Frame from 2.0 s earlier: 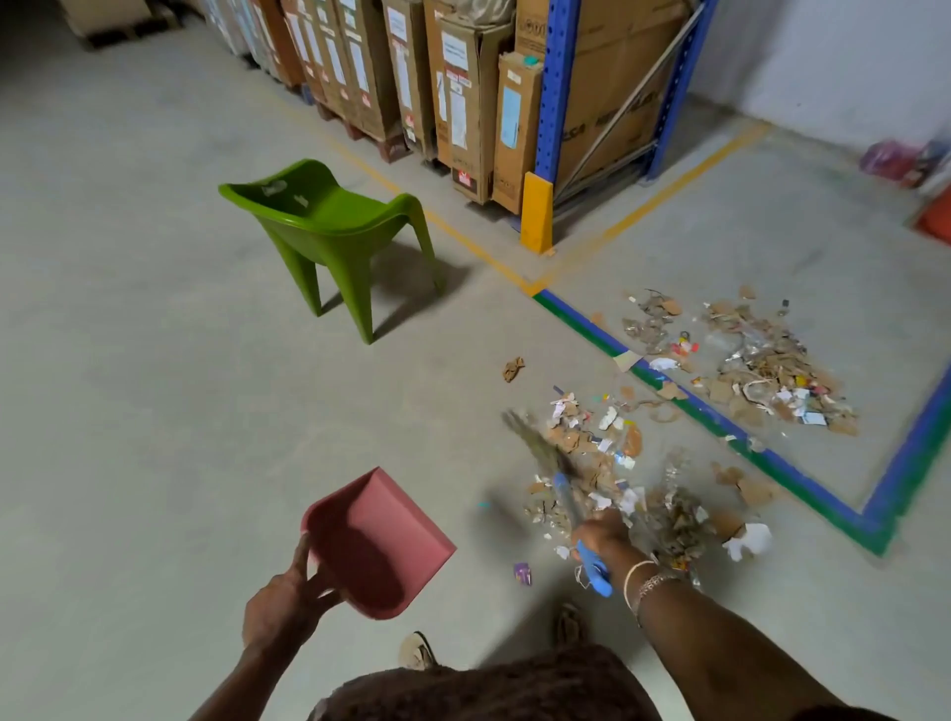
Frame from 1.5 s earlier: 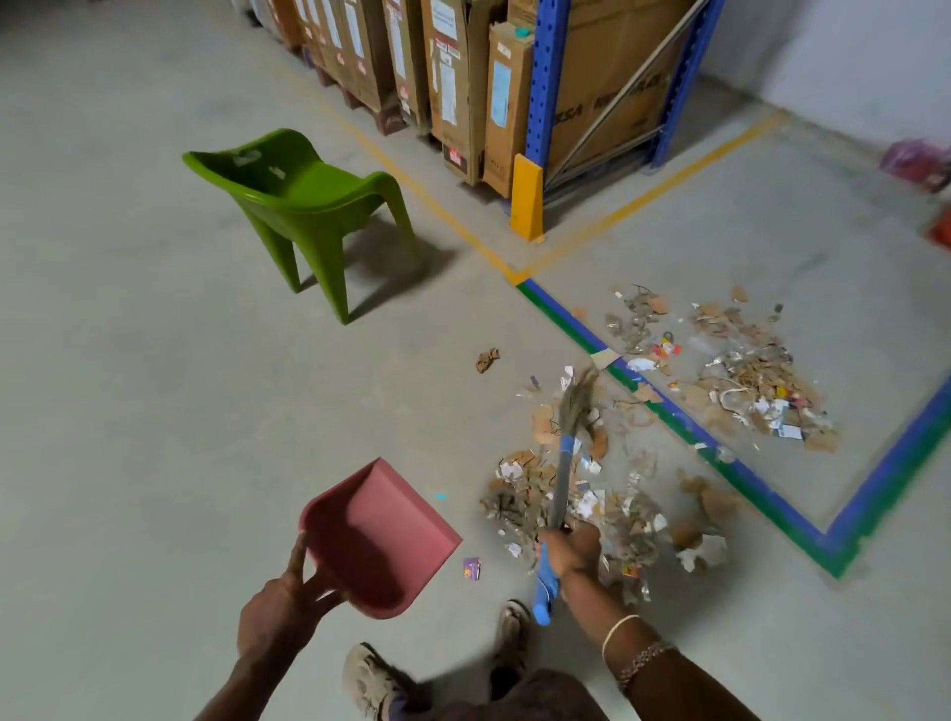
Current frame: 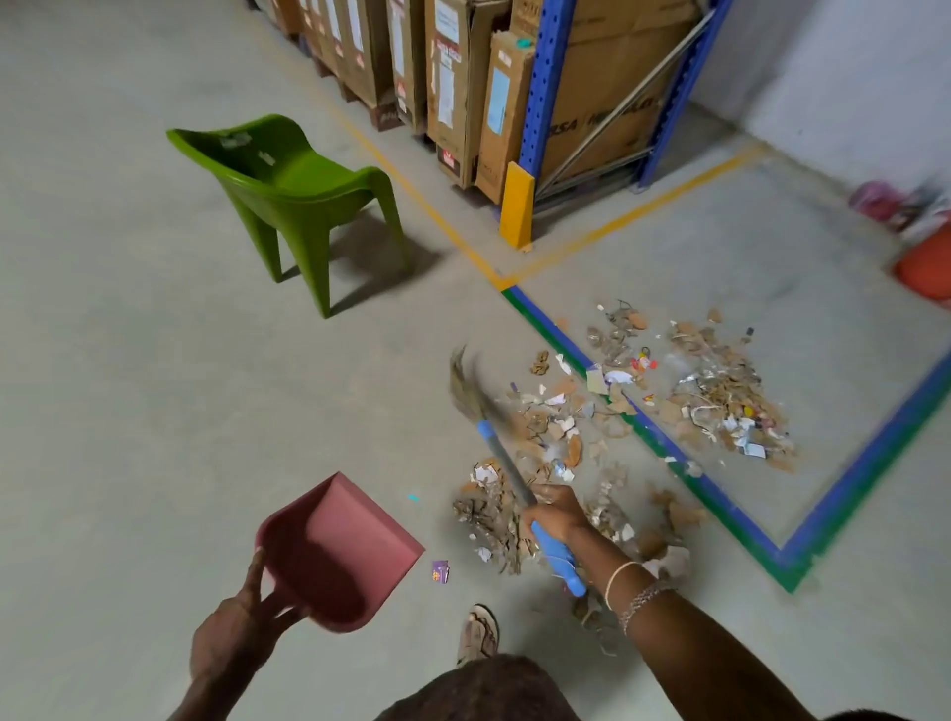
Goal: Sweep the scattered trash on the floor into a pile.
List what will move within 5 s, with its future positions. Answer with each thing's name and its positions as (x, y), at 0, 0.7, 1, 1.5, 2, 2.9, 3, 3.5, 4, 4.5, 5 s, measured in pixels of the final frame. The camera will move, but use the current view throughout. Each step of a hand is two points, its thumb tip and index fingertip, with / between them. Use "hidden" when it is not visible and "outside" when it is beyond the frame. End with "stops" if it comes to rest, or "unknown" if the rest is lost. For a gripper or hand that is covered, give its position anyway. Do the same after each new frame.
pink plastic dustpan: (339, 551) (278, 661) (282, 671) (301, 719) outside outside outside outside outside outside outside
grass broom with blue handle: (499, 452) (495, 534) (571, 521) (496, 631) (576, 680) outside outside outside outside outside (901, 658)
left hand: (306, 602)/(252, 548) outside/(186, 665) outside/(189, 669) outside/(220, 705) outside outside outside outside outside outside outside
right hand: (528, 527)/(528, 509) (505, 596)/(519, 589) (570, 581)/(581, 582) outside/(562, 716) outside outside outside outside outside outside outside

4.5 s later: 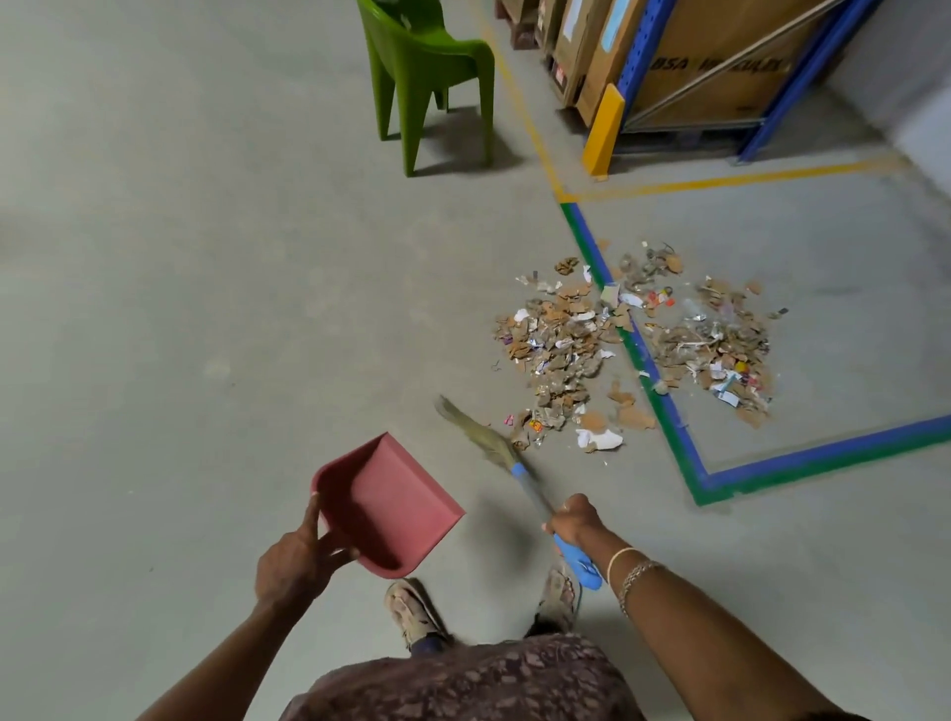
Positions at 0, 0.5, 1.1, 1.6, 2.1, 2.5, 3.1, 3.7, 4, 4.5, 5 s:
pink plastic dustpan: (386, 505) (510, 481) (556, 501) (610, 560) (696, 574) (719, 552) (778, 536) (782, 535) (783, 546) (802, 546) (802, 513)
grass broom with blue handle: (526, 479) (700, 422) (676, 456) (774, 458) (880, 461) (776, 488) (823, 418) (863, 467) (847, 509) outside (917, 417)
left hand: (358, 549)/(314, 492) (489, 523)/(442, 462) (543, 542)/(491, 483) (610, 614)/(544, 566) (695, 627)/(632, 571) (735, 603)/(665, 562) (796, 582)/(730, 537) (795, 580)/(734, 531) (798, 590)/(735, 545) (821, 593)/(754, 548) (818, 558)/(756, 513)
right hand: (547, 531)/(562, 521) (700, 477)/(705, 480) (727, 536)/(718, 526) unknown

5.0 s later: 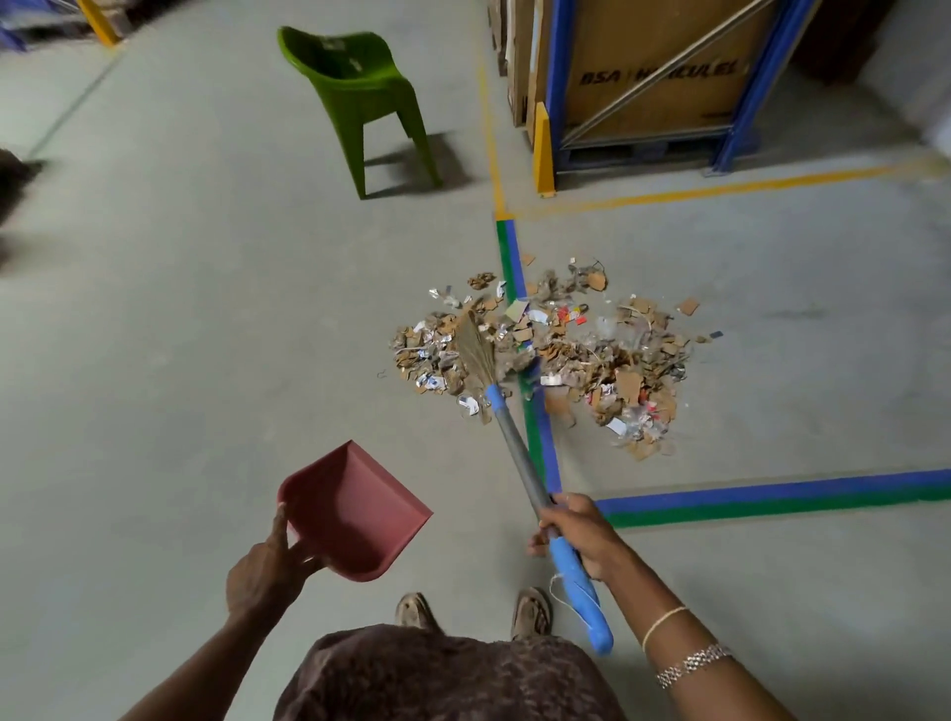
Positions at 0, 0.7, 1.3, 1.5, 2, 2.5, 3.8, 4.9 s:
pink plastic dustpan: (354, 511) (287, 430) (284, 367) (301, 357) (286, 333) (243, 322) (196, 313) (222, 317)
grass broom with blue handle: (508, 428) (373, 379) (435, 358) (460, 346) (357, 272) (302, 256) (306, 300) (308, 319)
left hand: (331, 554)/(281, 500) (266, 461)/(228, 424) (259, 387)/(242, 351) (274, 375)/(262, 338) (261, 350)/(246, 314) (219, 340)/(195, 307) (163, 326)/(159, 290) (191, 326)/(193, 290)
right hand: (544, 527)/(541, 521) (403, 424)/(412, 426) (428, 387)/(433, 394) (450, 379)/(448, 380) (355, 296)/(352, 300) (303, 286)/(303, 287) (292, 340)/(291, 340) (290, 362)/(307, 358)

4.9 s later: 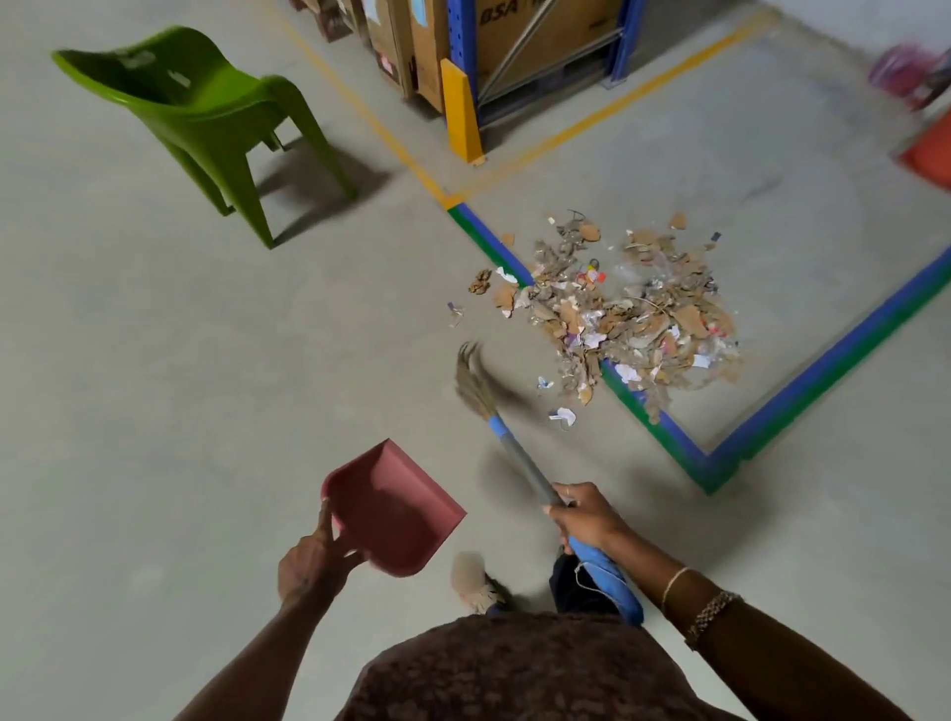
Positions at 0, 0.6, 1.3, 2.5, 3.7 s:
pink plastic dustpan: (392, 507) (367, 538) (472, 513) (495, 445) (352, 294)
grass broom with blue handle: (513, 446) (540, 473) (623, 508) (612, 441) (476, 238)
left hand: (370, 547)/(323, 496) (344, 581)/(294, 528) (447, 546)/(408, 481) (479, 482)/(424, 431) (331, 318)/(295, 281)
right hand: (552, 514)/(548, 493) (562, 527)/(567, 536) (685, 588)/(690, 571) (663, 515)/(653, 488) (474, 275)/(476, 276)

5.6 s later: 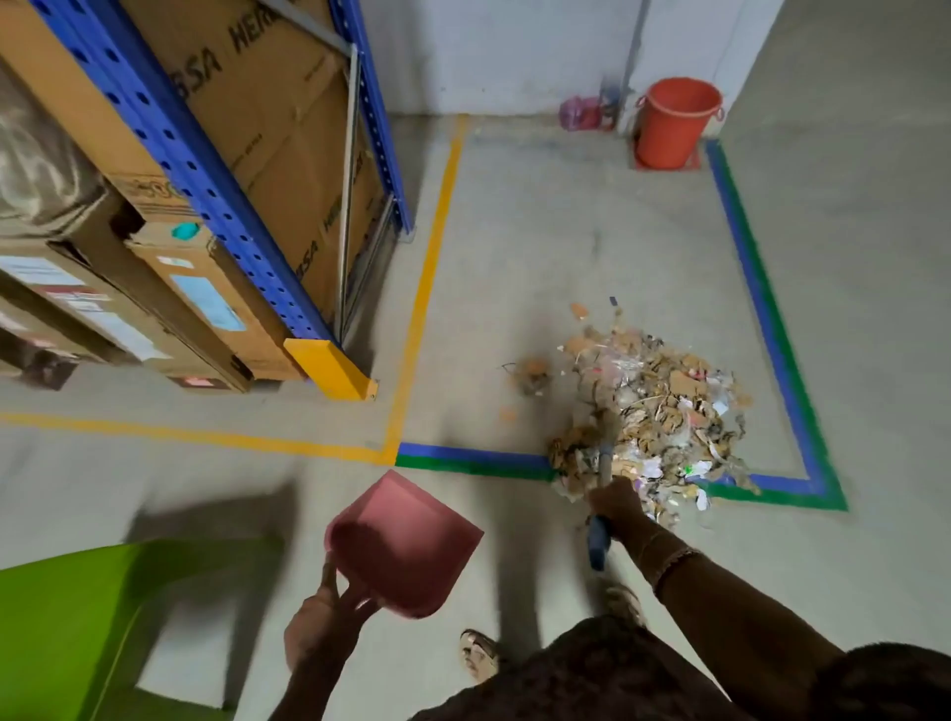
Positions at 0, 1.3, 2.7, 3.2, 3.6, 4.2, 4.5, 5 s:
pink plastic dustpan: (403, 544) (378, 375) (381, 276) (421, 252) (437, 220) (455, 175) (462, 156) (484, 145)
grass broom with blue handle: (605, 464) (532, 390) (454, 301) (485, 340) (494, 258) (488, 225) (503, 232) (504, 147)
left hand: (384, 595)/(347, 562) (341, 400)/(337, 343) (355, 274)/(373, 234) (395, 247)/(415, 212) (412, 217)/(430, 185) (429, 169)/(449, 148) (436, 149)/(461, 132) (460, 135)/(487, 118)
right hand: (587, 495)/(605, 498) (505, 436)/(517, 438) (425, 345)/(438, 348) (459, 365)/(469, 372) (472, 277)/(482, 291) (468, 239)/(473, 248) (479, 237)/(484, 246) (484, 162)/(482, 170)

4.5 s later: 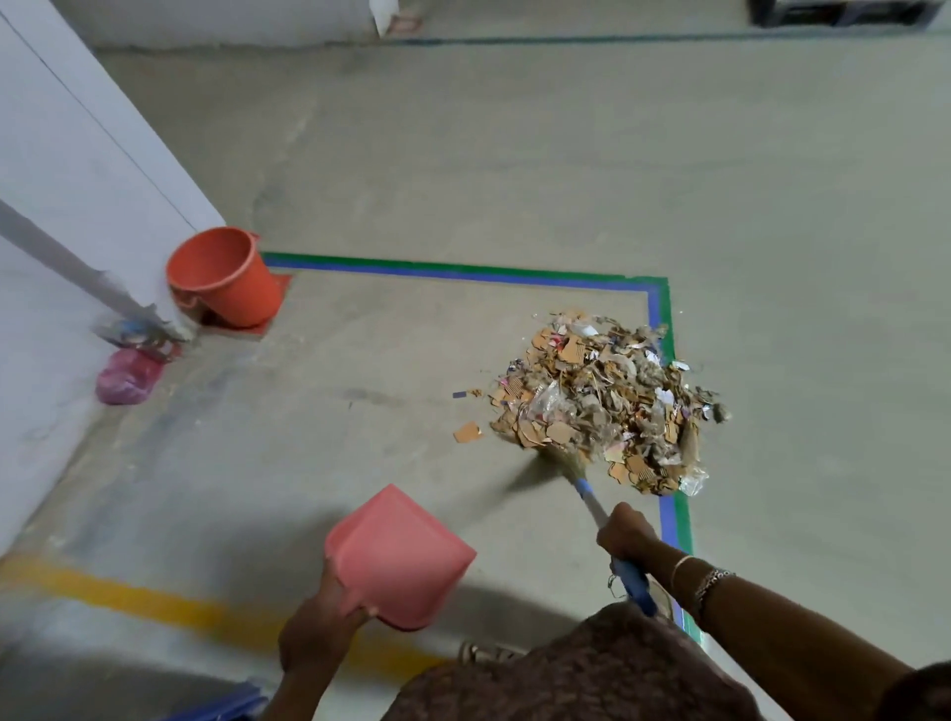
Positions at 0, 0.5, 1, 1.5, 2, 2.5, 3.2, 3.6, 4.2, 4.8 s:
pink plastic dustpan: (398, 556) (362, 513) (317, 462) (336, 385) (279, 349) (275, 324) (260, 312) (291, 327) (357, 311) (389, 316)
grass broom with blue handle: (588, 497) (419, 475) (476, 428) (454, 382) (390, 387) (342, 335) (386, 354) (409, 375) (477, 403) (522, 390)
left hand: (380, 611)/(333, 555) (335, 557)/(299, 501) (292, 494)/(255, 448) (306, 407)/(296, 366) (244, 359)/(248, 317) (242, 332)/(254, 291) (225, 323)/(233, 277) (264, 333)/(276, 284) (325, 314)/(340, 268) (362, 314)/(383, 271)
right hand: (604, 536)/(614, 529) (452, 513)/(458, 519) (488, 469)/(494, 474) (466, 431)/(469, 442) (375, 425)/(380, 433) (312, 386)/(317, 394) (356, 384)/(376, 390) (359, 456)/(370, 457) (409, 473)/(408, 483) (483, 411)/(485, 425)

